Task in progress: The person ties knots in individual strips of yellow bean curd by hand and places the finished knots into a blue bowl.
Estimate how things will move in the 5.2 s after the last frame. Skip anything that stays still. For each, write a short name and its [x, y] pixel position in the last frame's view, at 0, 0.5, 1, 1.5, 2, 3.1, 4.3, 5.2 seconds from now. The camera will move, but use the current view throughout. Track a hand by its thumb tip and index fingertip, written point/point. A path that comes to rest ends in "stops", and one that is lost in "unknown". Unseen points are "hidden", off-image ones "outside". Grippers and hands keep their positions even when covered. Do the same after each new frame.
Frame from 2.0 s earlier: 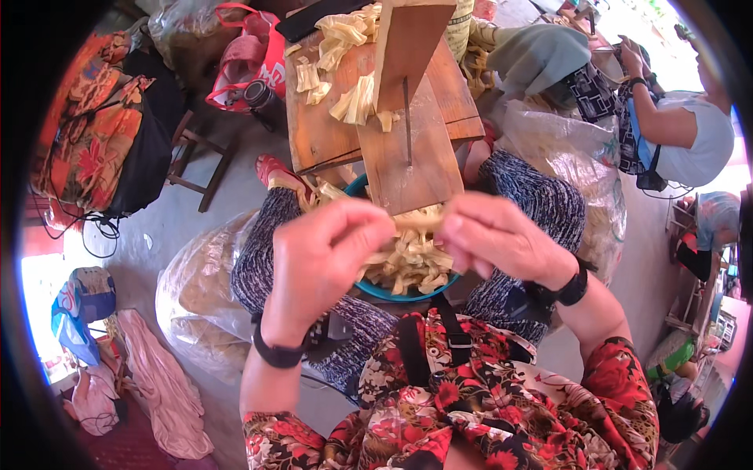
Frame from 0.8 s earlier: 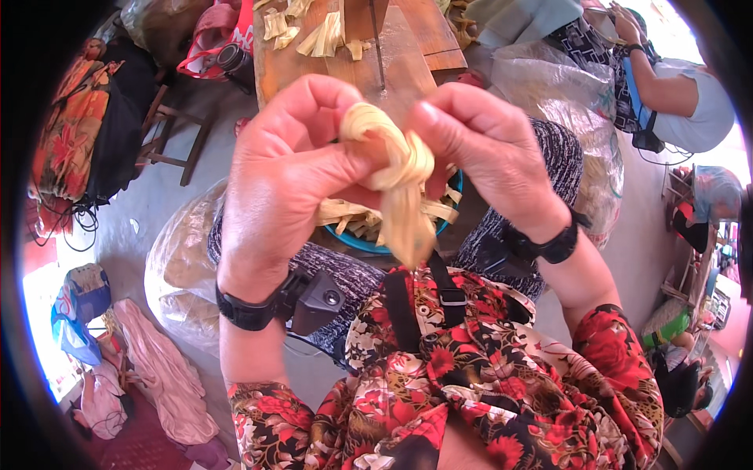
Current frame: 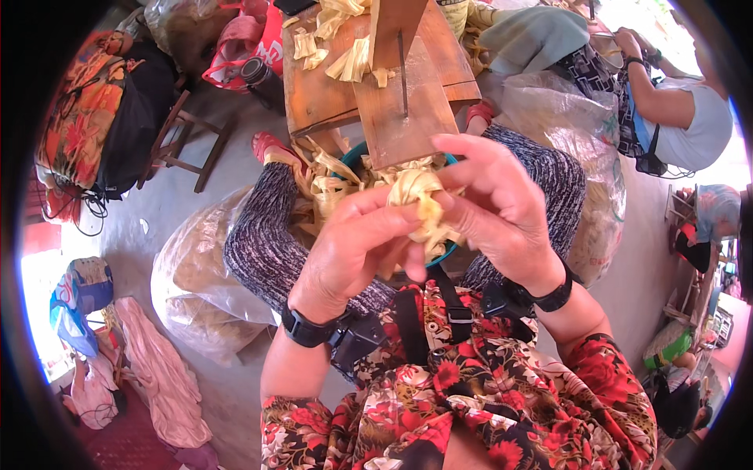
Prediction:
yellow bean curd strip: [420, 202] [423, 208] [407, 150] [402, 219] hidden hidden hidden hidden
yellow bean curd strip: hidden hidden hidden hidden [420, 196] [405, 99] [431, 164] [422, 217]
left hand: [416, 210]/[432, 207] [385, 215]/[376, 209] [377, 150]/[371, 149] [409, 223]/[398, 218] [409, 205]/[397, 217] [400, 99]/[399, 105] [412, 187]/[423, 169] [414, 197]/[417, 183]
right hand: [448, 190]/[440, 150] [477, 175]/[451, 190] [437, 155]/[446, 154] [455, 189]/[466, 189] [438, 197]/[450, 199] [427, 104]/[438, 106] [483, 110]/[470, 124] [441, 204]/[444, 165]

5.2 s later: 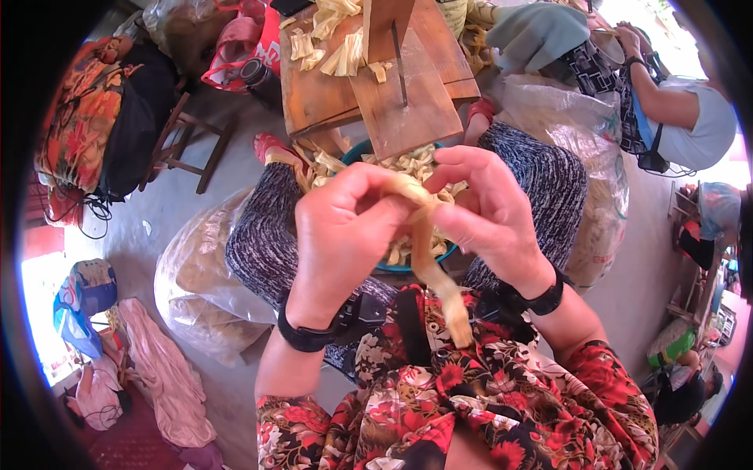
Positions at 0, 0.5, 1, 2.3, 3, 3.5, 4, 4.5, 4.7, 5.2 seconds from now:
yellow bean curd strip: [420, 217] [429, 212] [425, 210] [442, 192] [424, 244] [425, 221] [426, 246] [418, 256] [432, 271] [419, 136]
left hand: [412, 197]/[414, 183] [412, 196]/[431, 189] [380, 220]/[374, 209] [434, 254]/[444, 203] [409, 252]/[420, 229] [416, 245]/[414, 223] [450, 253]/[445, 257] [416, 241]/[418, 273] [415, 275]/[399, 311] [392, 142]/[392, 153]
right hand: [438, 204]/[441, 165] [454, 194]/[442, 147] [488, 195]/[478, 233] [439, 218]/[436, 245] [432, 273]/[433, 268] [438, 237]/[442, 241] [456, 254]/[457, 249] [439, 258]/[438, 261] [461, 268]/[464, 263] [455, 132]/[463, 136]

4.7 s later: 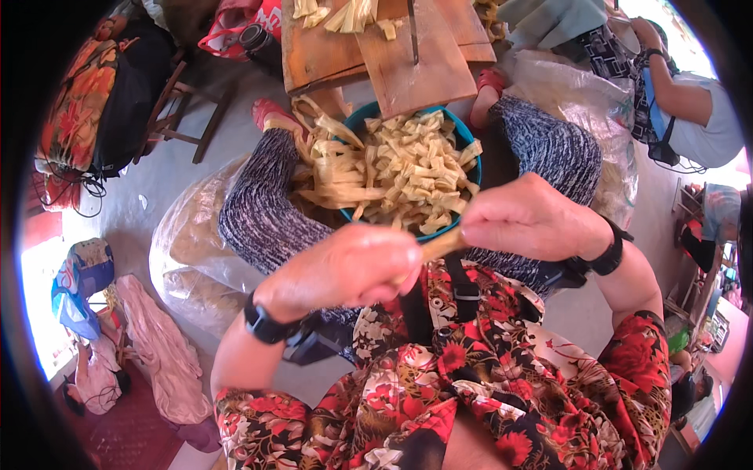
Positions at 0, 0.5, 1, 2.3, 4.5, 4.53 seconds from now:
yellow bean curd strip: [440, 244] [431, 99] [408, 97] [319, 40] hidden hidden
left hand: [422, 249]/[402, 287] [401, 103]/[400, 116] [394, 102]/[379, 109] [328, 48]/[322, 35] [136, 254]/[145, 235] [133, 253]/[141, 234]
right hand: [471, 242]/[473, 238] [470, 98]/[477, 103] [474, 66]/[487, 83] [452, 128]/[467, 127] [405, 179]/[402, 167] [407, 179]/[404, 167]

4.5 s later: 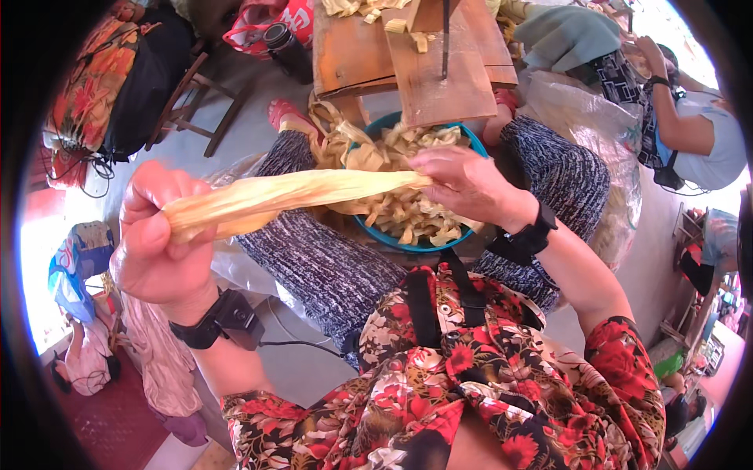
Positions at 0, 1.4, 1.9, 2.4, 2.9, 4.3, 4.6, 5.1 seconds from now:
wide yellow bean curd strip: [294, 192] [448, 217] [435, 205] [444, 184] [456, 208] [436, 143] [441, 67] [482, 133]
left hand: [149, 234]/[159, 216] [403, 224]/[422, 206] [435, 204]/[435, 191] [438, 189]/[441, 181] [443, 184]/[462, 185] [395, 143]/[390, 146] [410, 62]/[401, 70] [434, 167]/[439, 164]
right hand: [424, 189]/[422, 176] [511, 215]/[507, 216] [486, 208]/[467, 193] [466, 203]/[477, 140] [487, 211]/[466, 145] [483, 150]/[485, 180] [477, 66]/[484, 66] [537, 92]/[512, 108]

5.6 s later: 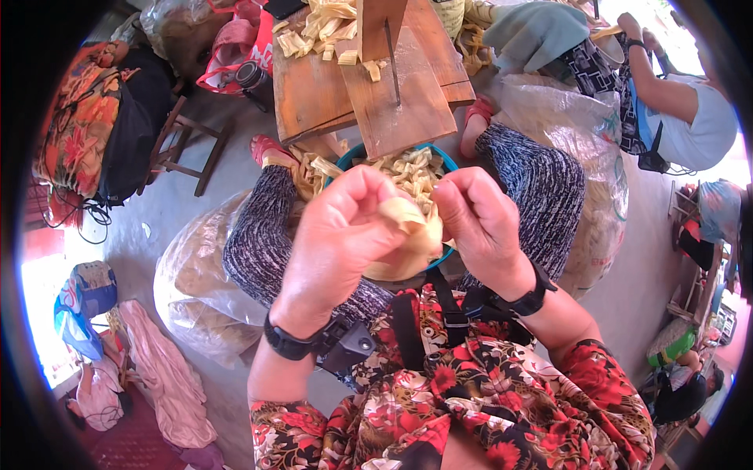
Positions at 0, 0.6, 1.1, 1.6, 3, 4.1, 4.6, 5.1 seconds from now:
wide yellow bean curd strip: [409, 233] [421, 221] [422, 205] [424, 221] [417, 210] [430, 210] [419, 241] [404, 96]
left hand: [406, 219]/[405, 205] [397, 209]/[395, 185] [429, 223]/[421, 213] [408, 227]/[406, 214] [411, 214]/[415, 195] [417, 218]/[413, 217] [394, 240]/[389, 226] [387, 89]/[370, 105]
right hand: [434, 194]/[442, 194] [450, 213]/[433, 173] [444, 218]/[446, 230] [436, 213]/[428, 252] [464, 180]/[454, 193] [456, 217]/[452, 247] [441, 238]/[444, 268] [432, 95]/[439, 94]

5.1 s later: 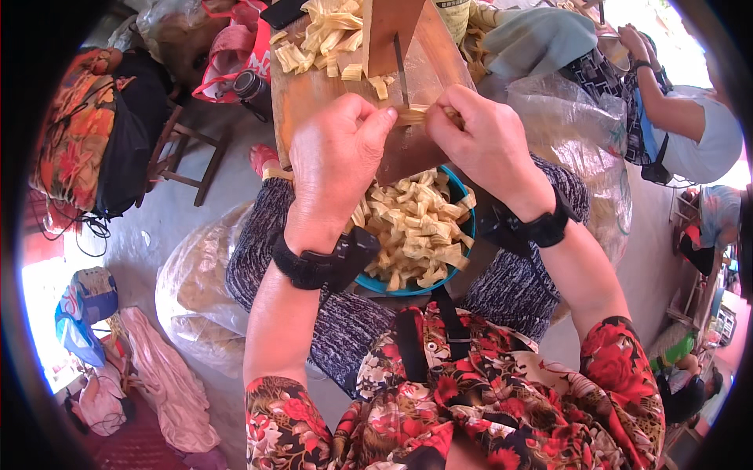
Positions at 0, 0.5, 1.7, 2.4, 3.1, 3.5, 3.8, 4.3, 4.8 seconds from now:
wide yellow bean curd strip: [409, 116] [438, 176] [435, 245] [425, 250] [362, 109] [447, 188] [416, 244] [430, 216] [428, 213]
left hand: [392, 110]/[374, 124] [411, 217]/[411, 208] [431, 246]/[446, 244] [406, 256]/[399, 244] [354, 110]/[342, 122] [397, 239]/[396, 231] [417, 240]/[416, 221] [407, 222]/[407, 200] [435, 239]/[433, 238]
right hand: [439, 115]/[445, 114] [494, 139]/[472, 149] [461, 247]/[451, 196] [449, 233]/[438, 269] [441, 99]/[452, 101] [511, 166]/[482, 178] [462, 219]/[453, 237] [458, 222]/[448, 180] [446, 238]/[450, 241]

